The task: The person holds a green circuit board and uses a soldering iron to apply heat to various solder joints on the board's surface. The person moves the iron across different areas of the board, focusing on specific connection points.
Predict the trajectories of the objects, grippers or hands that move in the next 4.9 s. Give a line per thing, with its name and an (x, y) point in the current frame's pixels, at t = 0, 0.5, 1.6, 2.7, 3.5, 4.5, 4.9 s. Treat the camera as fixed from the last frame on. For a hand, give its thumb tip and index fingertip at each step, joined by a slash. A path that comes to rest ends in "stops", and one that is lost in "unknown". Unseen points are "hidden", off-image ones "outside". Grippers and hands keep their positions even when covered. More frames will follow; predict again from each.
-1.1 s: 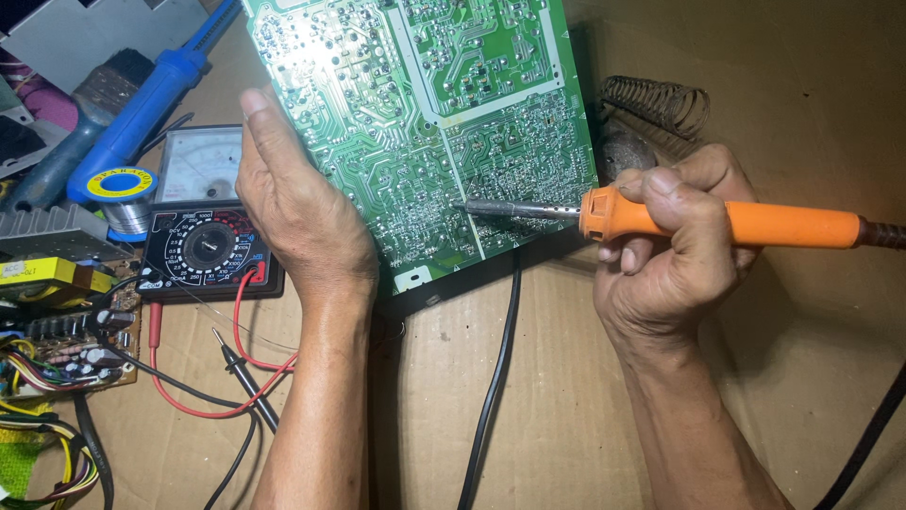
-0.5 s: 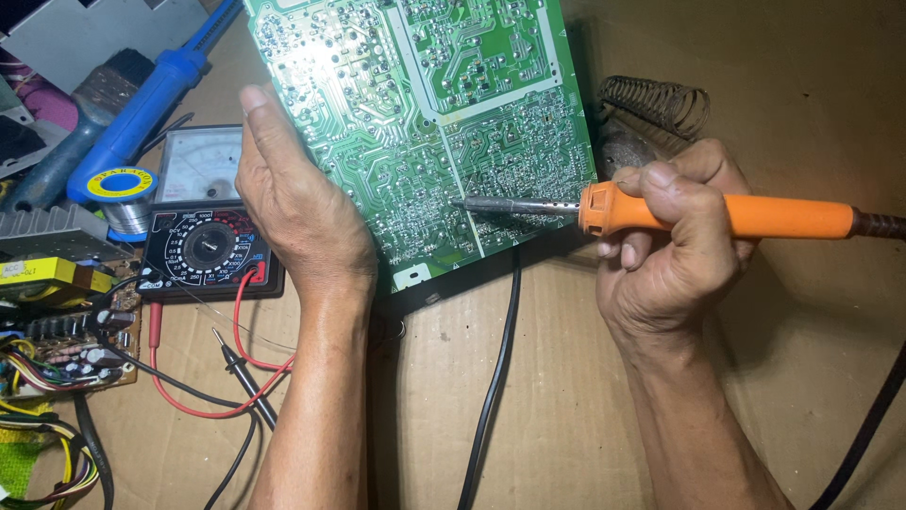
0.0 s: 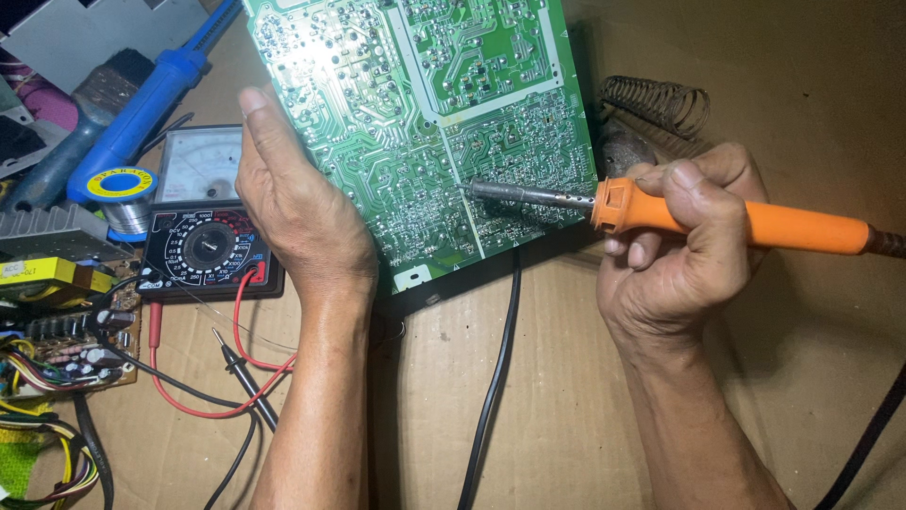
orange soldering iron: (662, 211) (641, 220) (624, 222) (636, 208) (620, 204) (643, 209) (647, 208)
left hand: (243, 104)/(314, 110) (220, 111)/(304, 61) (227, 115)/(277, 80) (233, 108)/(305, 66) (231, 113)/(280, 67) (233, 108)/(295, 63) (235, 107)/(303, 65)
right hand: (685, 181)/(675, 199) (653, 192)/(647, 207) (634, 190)/(616, 204) (652, 180)/(641, 194) (631, 177)/(621, 195) (673, 158)/(653, 194) (668, 161)/(659, 205)

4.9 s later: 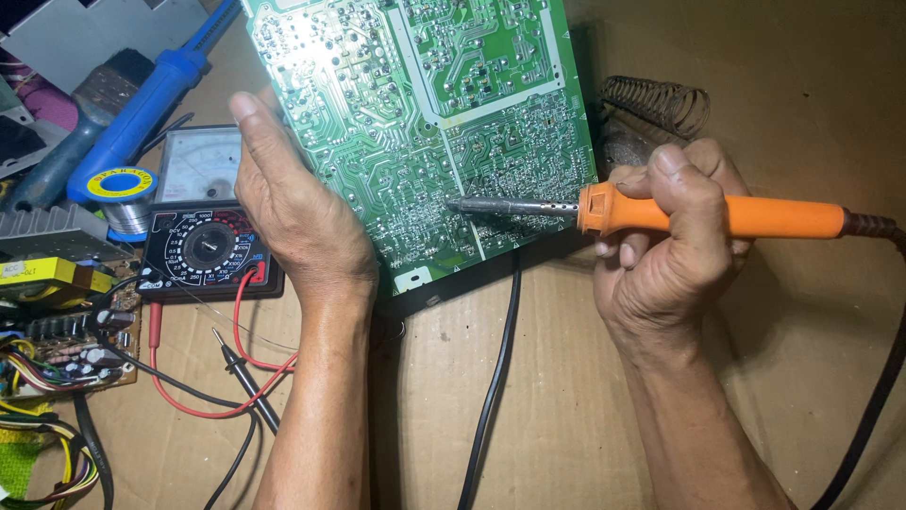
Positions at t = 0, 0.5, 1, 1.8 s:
left hand: (236, 108)/(305, 66) (236, 108)/(303, 63) (236, 112)/(291, 65) (234, 111)/(286, 68)

